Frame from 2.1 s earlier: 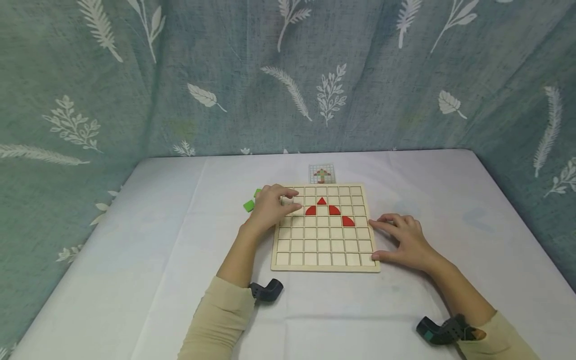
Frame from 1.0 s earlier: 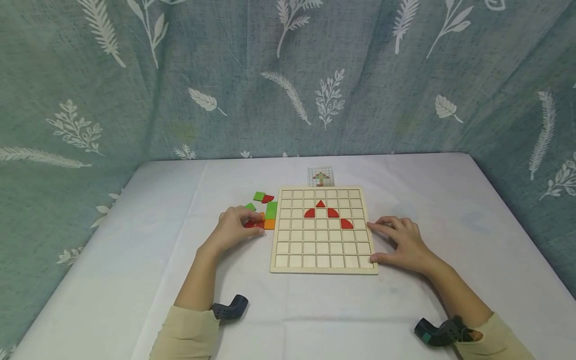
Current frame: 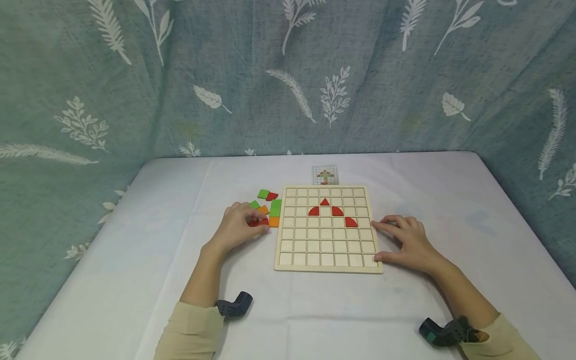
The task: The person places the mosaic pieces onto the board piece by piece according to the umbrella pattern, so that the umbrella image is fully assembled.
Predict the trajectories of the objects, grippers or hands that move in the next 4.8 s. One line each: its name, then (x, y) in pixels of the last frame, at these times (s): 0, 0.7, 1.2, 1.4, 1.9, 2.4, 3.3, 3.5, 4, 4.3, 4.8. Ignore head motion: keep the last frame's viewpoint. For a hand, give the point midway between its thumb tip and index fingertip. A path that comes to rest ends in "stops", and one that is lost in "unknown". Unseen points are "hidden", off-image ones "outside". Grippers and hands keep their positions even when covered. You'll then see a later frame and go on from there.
red quarter-circle tile: (264, 222) (276, 220) (293, 221) (296, 221) (302, 220) stops
left hand: (257, 224) (269, 222) (284, 222) (289, 222) (294, 221) (295, 221) (289, 214) (285, 210) (272, 203) (265, 199) (260, 196)

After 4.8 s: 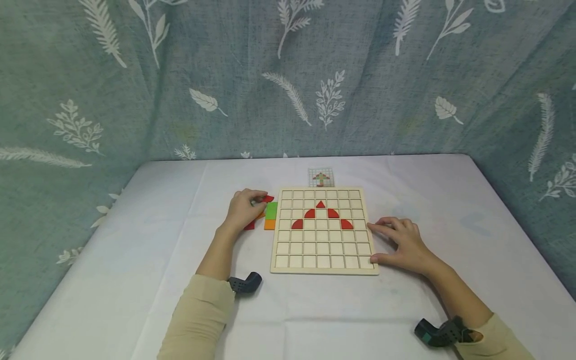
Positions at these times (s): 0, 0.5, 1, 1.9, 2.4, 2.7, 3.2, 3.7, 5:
red quarter-circle tile: (268, 199) (268, 198) (267, 197) (282, 213) (292, 220) (296, 227) (310, 239) (320, 252) (323, 260)
left hand: (256, 198) (256, 199) (256, 199) (271, 214) (279, 222) (285, 229) (297, 241) (306, 255) (308, 262)

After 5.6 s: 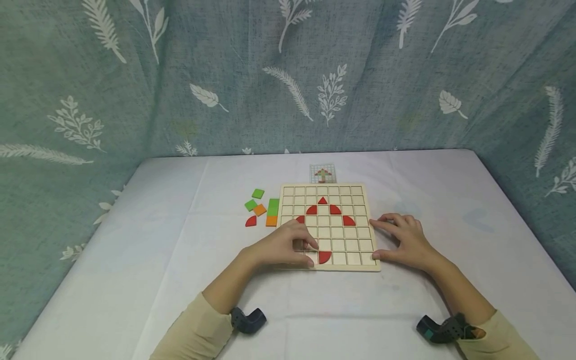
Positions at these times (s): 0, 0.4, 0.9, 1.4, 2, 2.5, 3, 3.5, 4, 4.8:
red quarter-circle tile: (251, 222) (251, 222) (251, 222) (251, 222) (251, 222) (254, 226) (254, 229) (256, 228) (266, 231) (291, 240)
left hand: (305, 258) (294, 261) (277, 250) (259, 235) (245, 227) (244, 227) (247, 231) (250, 231) (259, 233) (283, 243)

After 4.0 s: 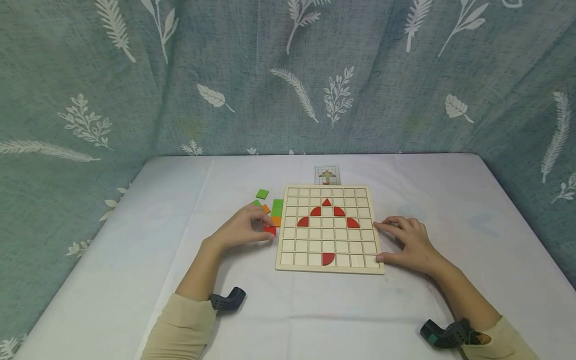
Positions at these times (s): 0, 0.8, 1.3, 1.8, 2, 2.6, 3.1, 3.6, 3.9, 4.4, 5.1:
red quarter-circle tile: (271, 231) (296, 241) (308, 249) (313, 255) stops
left hand: (263, 233) (288, 243) (300, 251) (305, 257) (306, 258) (307, 259) (301, 257) (291, 251) (284, 244) (268, 228) (266, 221)

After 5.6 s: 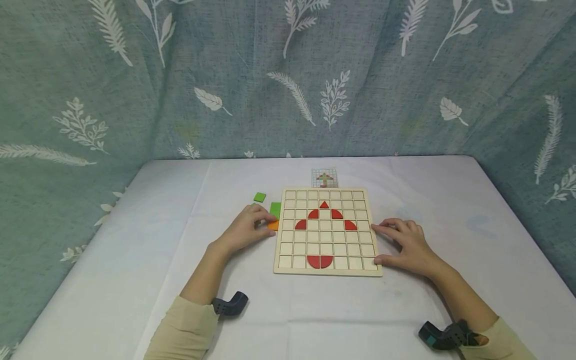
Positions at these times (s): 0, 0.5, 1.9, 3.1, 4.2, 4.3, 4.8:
orange square tile: (274, 226) (272, 228) (296, 220) (327, 221) stops
left hand: (265, 227) (264, 228) (287, 221) (318, 222) (316, 224) (315, 223) (306, 222)

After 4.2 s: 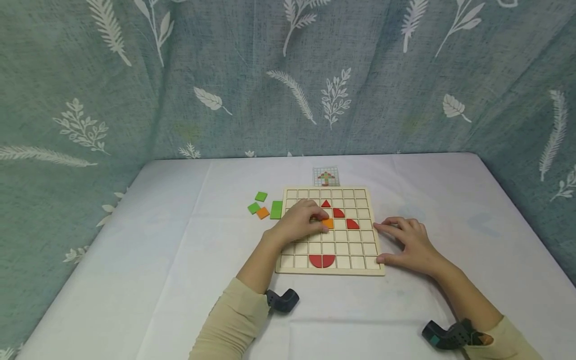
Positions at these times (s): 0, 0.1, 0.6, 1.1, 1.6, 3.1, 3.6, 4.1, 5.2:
orange square tile: (263, 213) (263, 213) (263, 213) hidden hidden (264, 215) (271, 214) (283, 219) (322, 238)
left hand: (318, 223) (316, 222) (307, 221) (289, 218) (274, 216) (259, 215) (266, 215) (278, 220) (316, 240)

